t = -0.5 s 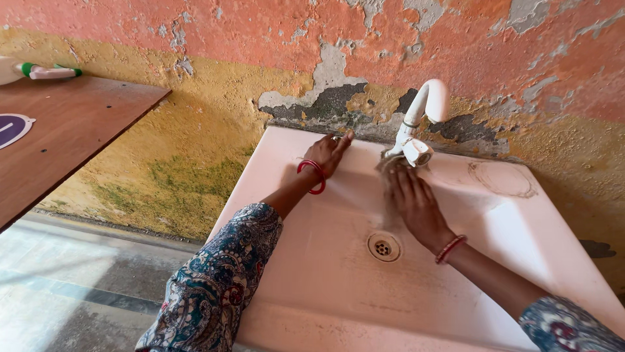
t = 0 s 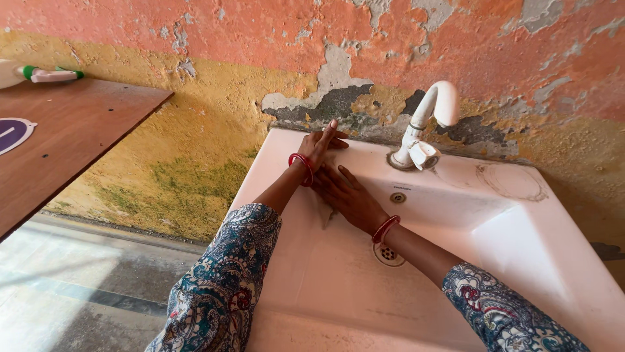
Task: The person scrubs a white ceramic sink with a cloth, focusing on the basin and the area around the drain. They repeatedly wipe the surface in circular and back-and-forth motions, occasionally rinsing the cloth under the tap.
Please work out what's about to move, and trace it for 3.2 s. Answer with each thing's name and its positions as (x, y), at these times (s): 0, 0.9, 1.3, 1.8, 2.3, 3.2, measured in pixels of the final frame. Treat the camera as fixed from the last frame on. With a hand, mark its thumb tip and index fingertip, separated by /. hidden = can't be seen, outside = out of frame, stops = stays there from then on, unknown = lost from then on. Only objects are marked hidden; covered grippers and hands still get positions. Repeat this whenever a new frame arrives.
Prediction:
gray-brown cleaning cloth: (325, 203) (343, 192) (454, 182) (488, 184) (439, 195) (496, 169)
left hand: (332, 121)/(343, 138) (363, 152)/(354, 152) (371, 172)/(357, 151) (384, 211)/(399, 168) (386, 215)/(405, 173) (386, 217)/(405, 173)
right hand: (333, 203)/(313, 183) (364, 213)/(350, 198) (464, 201)/(459, 186) (493, 186)/(486, 170) (441, 187)/(434, 172) (487, 177)/(487, 163)

